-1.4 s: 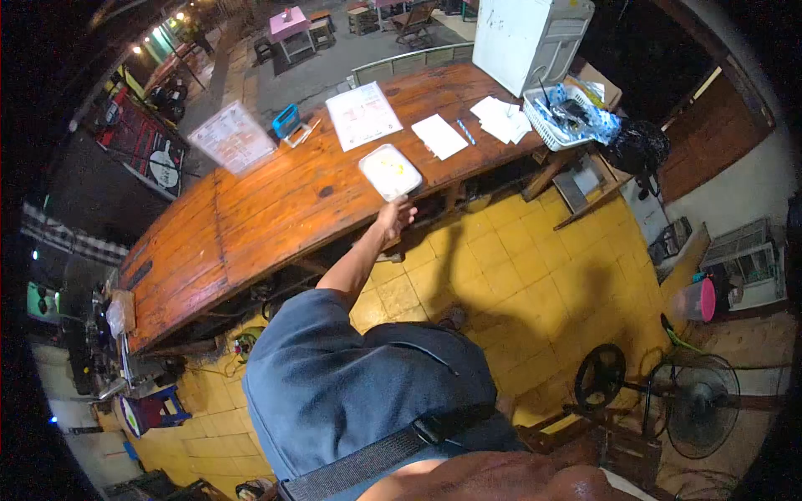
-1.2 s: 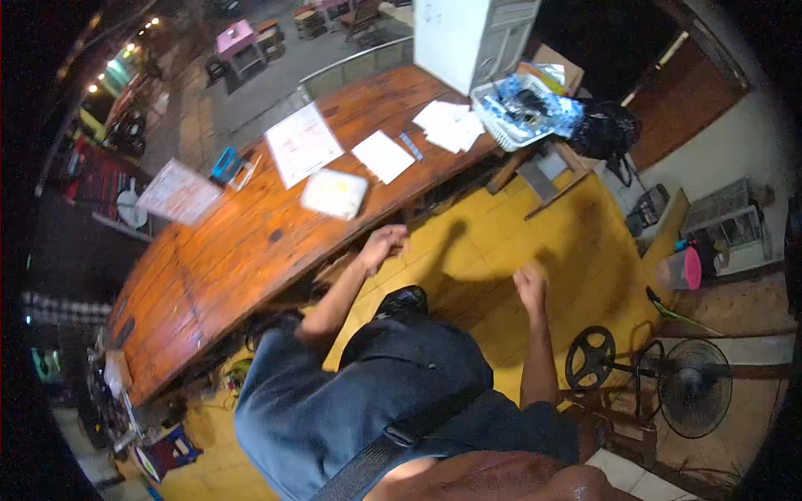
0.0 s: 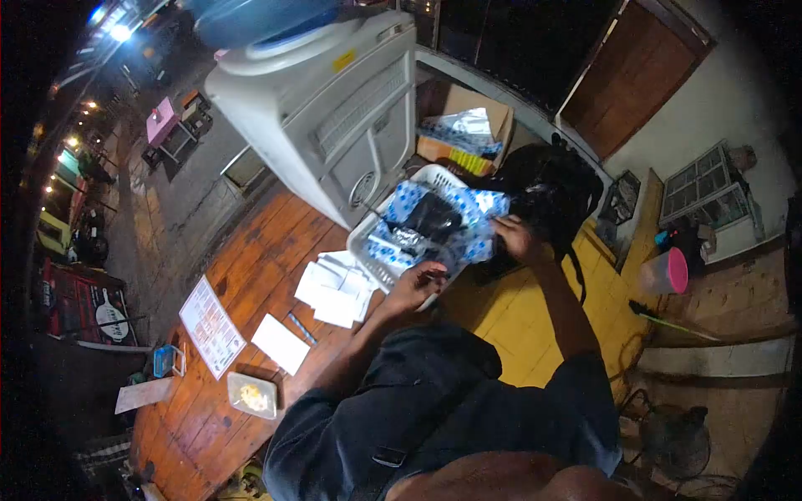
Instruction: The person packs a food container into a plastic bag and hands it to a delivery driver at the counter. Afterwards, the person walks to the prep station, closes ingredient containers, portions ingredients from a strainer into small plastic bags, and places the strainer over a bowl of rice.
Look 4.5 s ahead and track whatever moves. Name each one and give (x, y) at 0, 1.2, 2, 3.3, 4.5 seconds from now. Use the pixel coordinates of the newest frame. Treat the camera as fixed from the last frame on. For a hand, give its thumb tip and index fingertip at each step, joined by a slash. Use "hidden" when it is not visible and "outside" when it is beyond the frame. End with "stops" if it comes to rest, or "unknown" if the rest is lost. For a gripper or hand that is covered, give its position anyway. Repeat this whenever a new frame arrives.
white lidded food container: (253, 396) (253, 396) (253, 396) (255, 389) (235, 329)
clear plastic carrier bag: hidden (468, 221) (517, 243) (236, 480) (233, 337)
left hand: (439, 282)/(443, 269) (478, 238)/(472, 234) (443, 274)/(450, 269) (247, 495)/(241, 489) (208, 354)/(209, 353)
right hand: (499, 231)/(488, 223) (480, 238)/(478, 234) (576, 195)/(578, 190) (247, 379)/(249, 377) (238, 306)/(233, 299)

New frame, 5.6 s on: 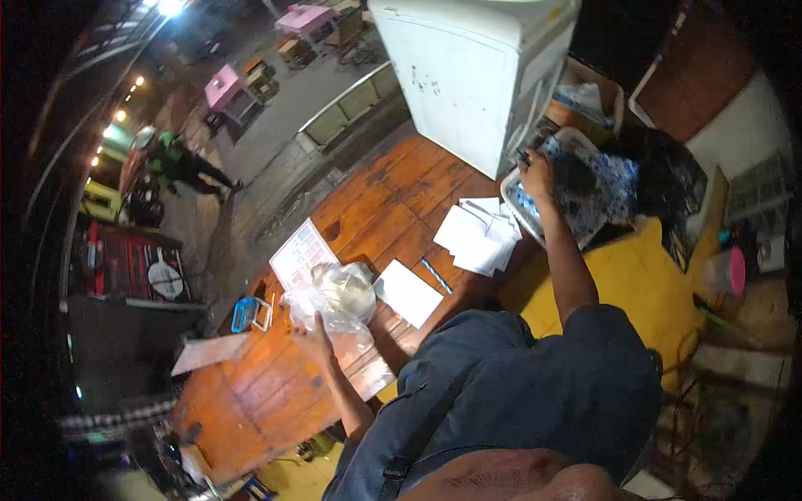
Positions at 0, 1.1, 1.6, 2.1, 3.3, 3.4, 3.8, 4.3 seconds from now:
clear plastic carrier bag: (332, 298) (330, 307) (346, 294) (377, 271) (330, 316) (327, 316) (321, 317) (334, 321)
black plastic spoon: (524, 158) (321, 309) (321, 309) (321, 309) (321, 309) (321, 309) (321, 309) hidden
small clear packet of crackers: hidden hidden hidden hidden hidden hidden (391, 216) (334, 298)
left hand: (313, 312)/(297, 316) (276, 335)/(279, 332) (306, 294)/(284, 307) (359, 268)/(326, 274) (283, 330)/(263, 347) (282, 325)/(260, 337) (280, 324)/(269, 333) (288, 364)/(293, 352)
right hand: (523, 153)/(524, 151) (408, 276)/(400, 275) (641, 194)/(643, 186) unknown

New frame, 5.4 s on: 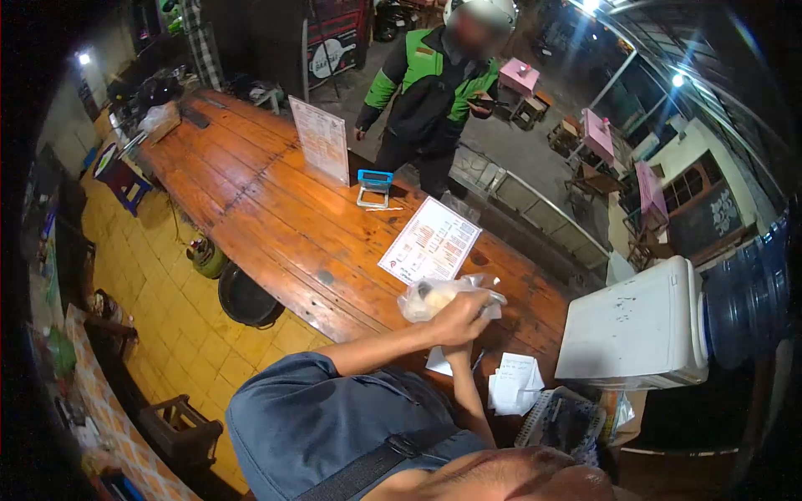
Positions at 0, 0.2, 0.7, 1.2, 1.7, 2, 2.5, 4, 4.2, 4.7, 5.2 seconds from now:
white lidded food container: (441, 302) (442, 291) (452, 234) stops
clear plastic carrier bag: (442, 301) (443, 287) (455, 221) stops
small clear packet of crackers: (440, 299) (442, 288) (445, 254) (447, 227) stops
left hand: (488, 310)/(497, 299) (490, 292)/(500, 284) (475, 202)/(477, 192) (414, 222)/(411, 209) (298, 277)/(289, 265) stops
right hand: (440, 319)/(461, 301) (445, 302)/(465, 291) (446, 236)/(469, 227) (451, 260)/(468, 253) (454, 275)/(460, 269) (448, 318)/(464, 308) (406, 334)/(422, 325) (397, 323)/(405, 315) (396, 322)/(404, 313) (395, 321)/(406, 312) (392, 327)/(402, 317)

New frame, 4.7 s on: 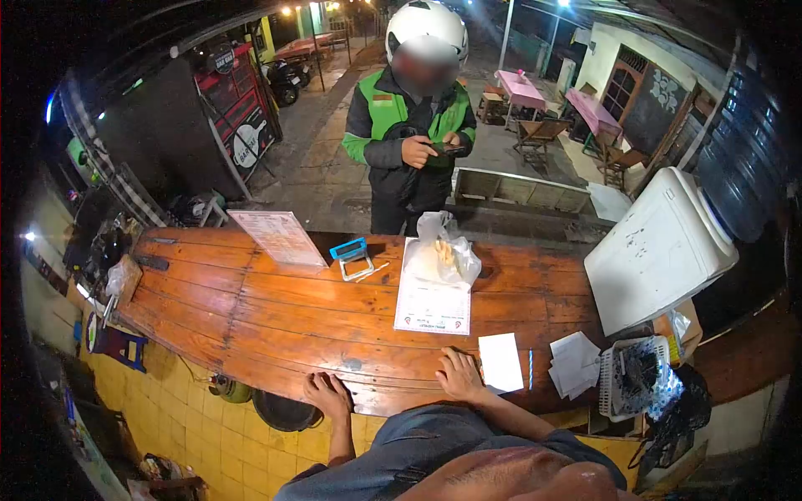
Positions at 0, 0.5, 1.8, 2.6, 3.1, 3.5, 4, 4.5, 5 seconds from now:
left hand: (331, 375)/(320, 372) (331, 374)/(315, 371) (330, 375)/(316, 371) (402, 339)/(396, 320) (402, 370)/(404, 353) (401, 380)/(390, 360) (410, 378)/(399, 356) (417, 375)/(407, 353) (422, 369)/(415, 351)

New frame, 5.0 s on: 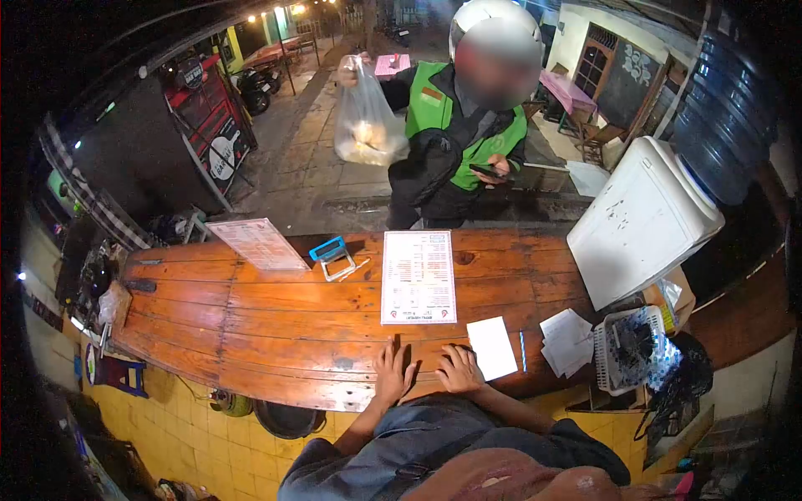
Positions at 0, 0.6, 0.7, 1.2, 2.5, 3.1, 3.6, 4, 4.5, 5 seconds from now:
left hand: (413, 361)/(404, 344) (413, 358)/(405, 344) (407, 360)/(400, 348) (374, 464)/(362, 456) outside outside outside (180, 461)/(183, 461) (205, 479)/(206, 480) (198, 458)/(198, 456)
right hand: (438, 369)/(442, 356) (439, 368)/(442, 356) (438, 370)/(441, 356) (439, 373)/(439, 359) (354, 473)/(355, 465) (249, 447)/(252, 437) (209, 382)/(216, 363) (212, 387)/(214, 368) (217, 387)/(217, 368) (223, 388)/(224, 370)

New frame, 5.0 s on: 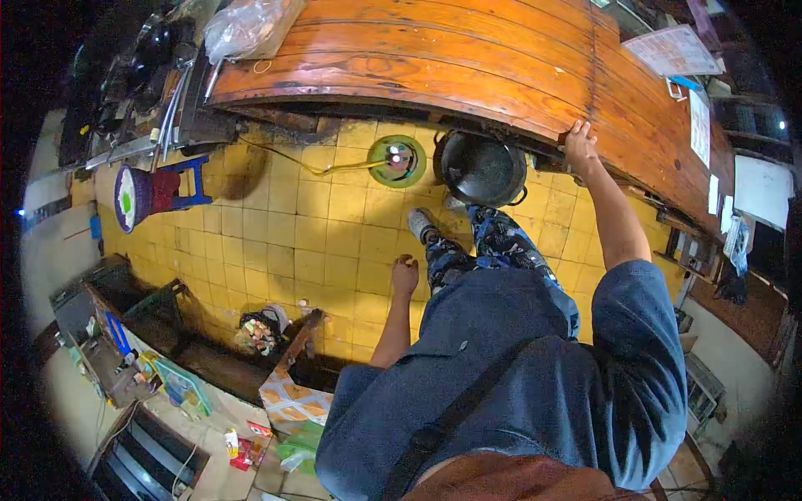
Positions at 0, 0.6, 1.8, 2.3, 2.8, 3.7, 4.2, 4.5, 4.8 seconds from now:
left hand: (415, 258)/(409, 254) (411, 261)/(405, 257) (409, 222)/(407, 221) (422, 238)/(420, 239) (408, 319)/(407, 319) (283, 313)/(288, 311) (326, 308)/(330, 306) (264, 333)/(266, 331) (194, 380)/(195, 375)
right hand: (568, 147)/(572, 126) (569, 149)/(570, 128) (566, 142)/(566, 130) (560, 141)/(567, 124) (552, 131)/(564, 108) (282, 173)/(281, 169) (229, 186)/(232, 180) (200, 243)/(206, 238) (169, 322)/(167, 320)

